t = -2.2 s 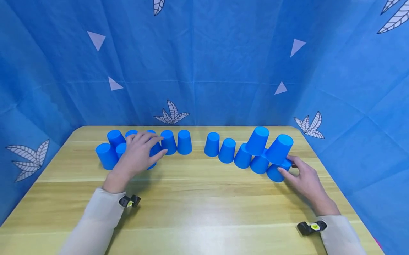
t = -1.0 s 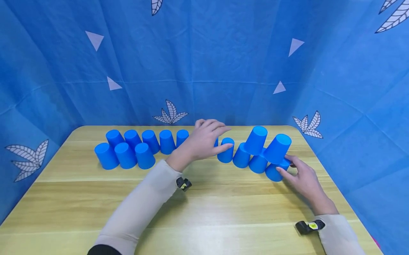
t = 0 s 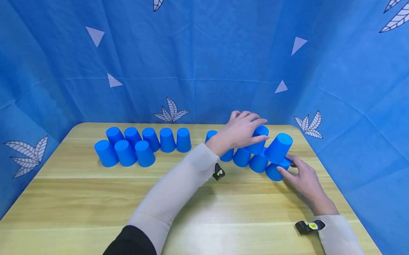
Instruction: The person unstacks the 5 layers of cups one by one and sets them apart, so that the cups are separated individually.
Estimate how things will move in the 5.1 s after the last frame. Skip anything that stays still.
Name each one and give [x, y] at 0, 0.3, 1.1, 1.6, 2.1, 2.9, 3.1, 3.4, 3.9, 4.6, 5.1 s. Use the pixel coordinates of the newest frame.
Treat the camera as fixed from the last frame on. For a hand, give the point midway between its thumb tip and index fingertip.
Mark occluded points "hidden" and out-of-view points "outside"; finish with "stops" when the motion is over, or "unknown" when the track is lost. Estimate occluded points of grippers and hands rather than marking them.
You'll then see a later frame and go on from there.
blue plastic cup: [258, 140] [258, 140] [240, 141] [216, 147] [192, 153] [169, 153] [168, 153] [165, 155] stops
left hand: [267, 130] [269, 131] [248, 133] [224, 138] [199, 143] [175, 144] [173, 144] [170, 145] [168, 145] [168, 145] [172, 144]

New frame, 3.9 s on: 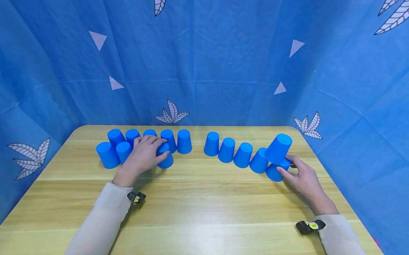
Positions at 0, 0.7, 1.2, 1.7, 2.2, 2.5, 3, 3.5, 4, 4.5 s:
blue plastic cup: [279, 149] [279, 149] [279, 149] [279, 149] [279, 149] [279, 149] [279, 149] [279, 150] [272, 151] [246, 149]
left hand: [169, 147] [169, 146] [173, 145] [187, 149] [219, 149] [241, 149] [273, 145] [292, 141] [282, 142] [254, 141]

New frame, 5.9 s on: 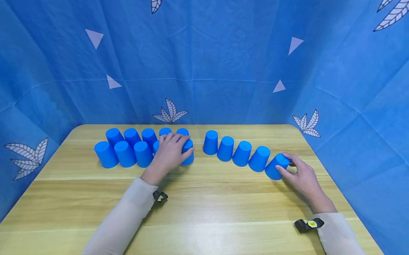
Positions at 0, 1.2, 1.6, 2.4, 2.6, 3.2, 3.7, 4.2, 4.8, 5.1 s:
blue plastic cup: [210, 142] [210, 142] [213, 144] [211, 146] [208, 148] [194, 161] [167, 169] [140, 173] [113, 171] [105, 172]
left hand: [193, 142] [200, 142] [216, 138] [217, 138] [213, 140] [199, 152] [172, 160] [143, 163] [115, 159] [107, 160]

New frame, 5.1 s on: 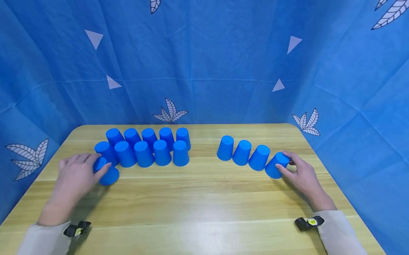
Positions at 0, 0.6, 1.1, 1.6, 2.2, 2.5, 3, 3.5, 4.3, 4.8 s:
left hand: [107, 160] [101, 159] [101, 158] [114, 157] [159, 155] [182, 154] [209, 150] [222, 147] [233, 141] [232, 142]

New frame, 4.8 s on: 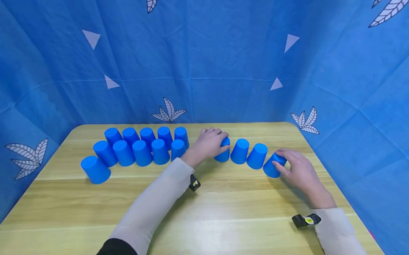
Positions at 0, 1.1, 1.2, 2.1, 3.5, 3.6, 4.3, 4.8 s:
blue plastic cup: [222, 149] [186, 167] [182, 168] [132, 177] [114, 171] stops
left hand: [230, 141] [193, 160] [189, 160] [138, 168] [117, 161] [117, 161] [155, 160] [198, 157]

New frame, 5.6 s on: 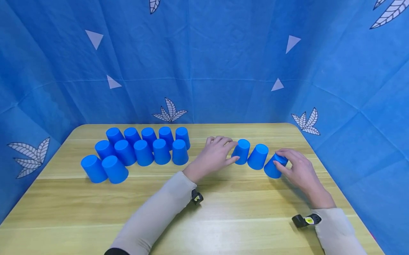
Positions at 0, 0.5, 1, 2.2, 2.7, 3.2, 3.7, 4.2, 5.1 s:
blue plastic cup: [241, 152] [242, 152] [239, 155] [203, 167] [178, 172] [154, 171] [139, 170] [133, 169] hidden
left hand: [239, 151] [248, 146] [246, 147] [209, 160] [183, 165] [159, 163] [142, 163] [136, 161] [166, 159]

